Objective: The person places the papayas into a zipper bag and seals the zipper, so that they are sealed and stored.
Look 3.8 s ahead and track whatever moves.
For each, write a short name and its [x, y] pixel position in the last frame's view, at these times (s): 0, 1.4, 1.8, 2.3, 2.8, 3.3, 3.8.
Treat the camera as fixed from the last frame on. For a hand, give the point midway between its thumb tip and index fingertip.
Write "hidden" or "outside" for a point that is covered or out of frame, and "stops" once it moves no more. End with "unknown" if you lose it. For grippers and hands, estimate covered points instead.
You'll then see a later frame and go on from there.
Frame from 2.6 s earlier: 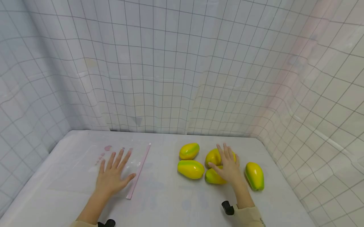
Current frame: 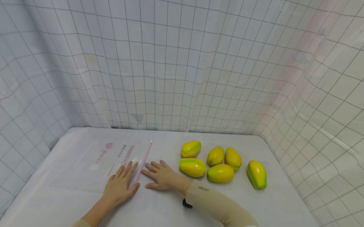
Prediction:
left hand: [133, 173] [129, 179] [130, 177] [128, 175] [128, 174] [125, 171] [122, 169]

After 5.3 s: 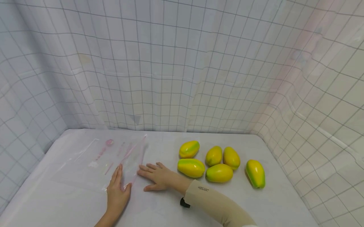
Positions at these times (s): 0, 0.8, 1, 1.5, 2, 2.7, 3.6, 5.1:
yellow-green papaya: [191, 168] [191, 168] [191, 168] [191, 168] [191, 167] [189, 165] [155, 169] [138, 174]
right hand: [135, 180] [172, 156] [180, 158] [187, 162] [187, 166] [185, 165] [152, 168] [140, 170]

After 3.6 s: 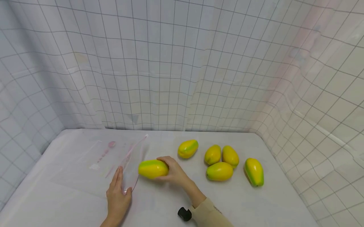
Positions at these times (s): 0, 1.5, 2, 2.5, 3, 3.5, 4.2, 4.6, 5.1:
yellow-green papaya: [154, 169] [136, 174] [129, 172] [125, 170] [122, 168] stops
right hand: [151, 168] [138, 170] [134, 169] [130, 166] [127, 165] [134, 163] [182, 149] [209, 149] [242, 155]

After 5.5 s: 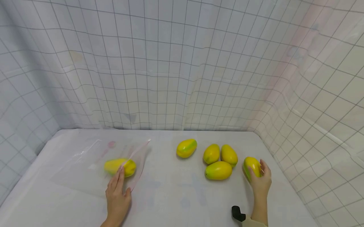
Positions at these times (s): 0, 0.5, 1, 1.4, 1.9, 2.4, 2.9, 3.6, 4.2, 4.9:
yellow-green papaya: [253, 170] [254, 169] [253, 169] [253, 169] [252, 161] [241, 151] [213, 149] [180, 156] [157, 165] [144, 166]
right hand: [249, 163] [251, 170] [251, 172] [252, 172] [250, 163] [239, 154] [212, 152] [179, 159] [156, 165] [143, 166]

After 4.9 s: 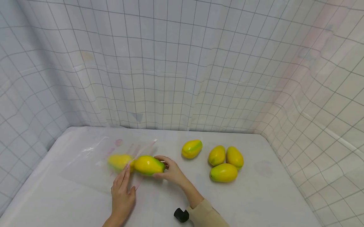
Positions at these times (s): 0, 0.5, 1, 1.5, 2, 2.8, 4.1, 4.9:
yellow-green papaya: [149, 165] [144, 165] [139, 166] [135, 164] [133, 160] [130, 156] stops
right hand: [149, 165] [142, 163] [137, 165] [135, 164] [136, 162] [134, 159] [149, 155] [198, 152]

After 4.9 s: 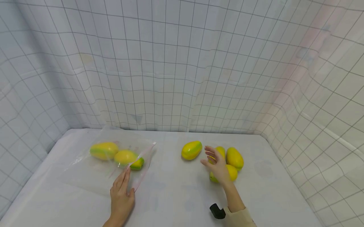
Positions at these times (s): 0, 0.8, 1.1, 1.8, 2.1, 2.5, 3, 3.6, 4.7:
yellow-green papaya: [224, 174] [224, 174] [224, 174] [223, 175] [221, 175] [220, 176] [218, 176] [202, 172] [162, 168]
right hand: [198, 153] [225, 161] [227, 164] [224, 171] [222, 174] [221, 174] [219, 174] [203, 171] [163, 167]

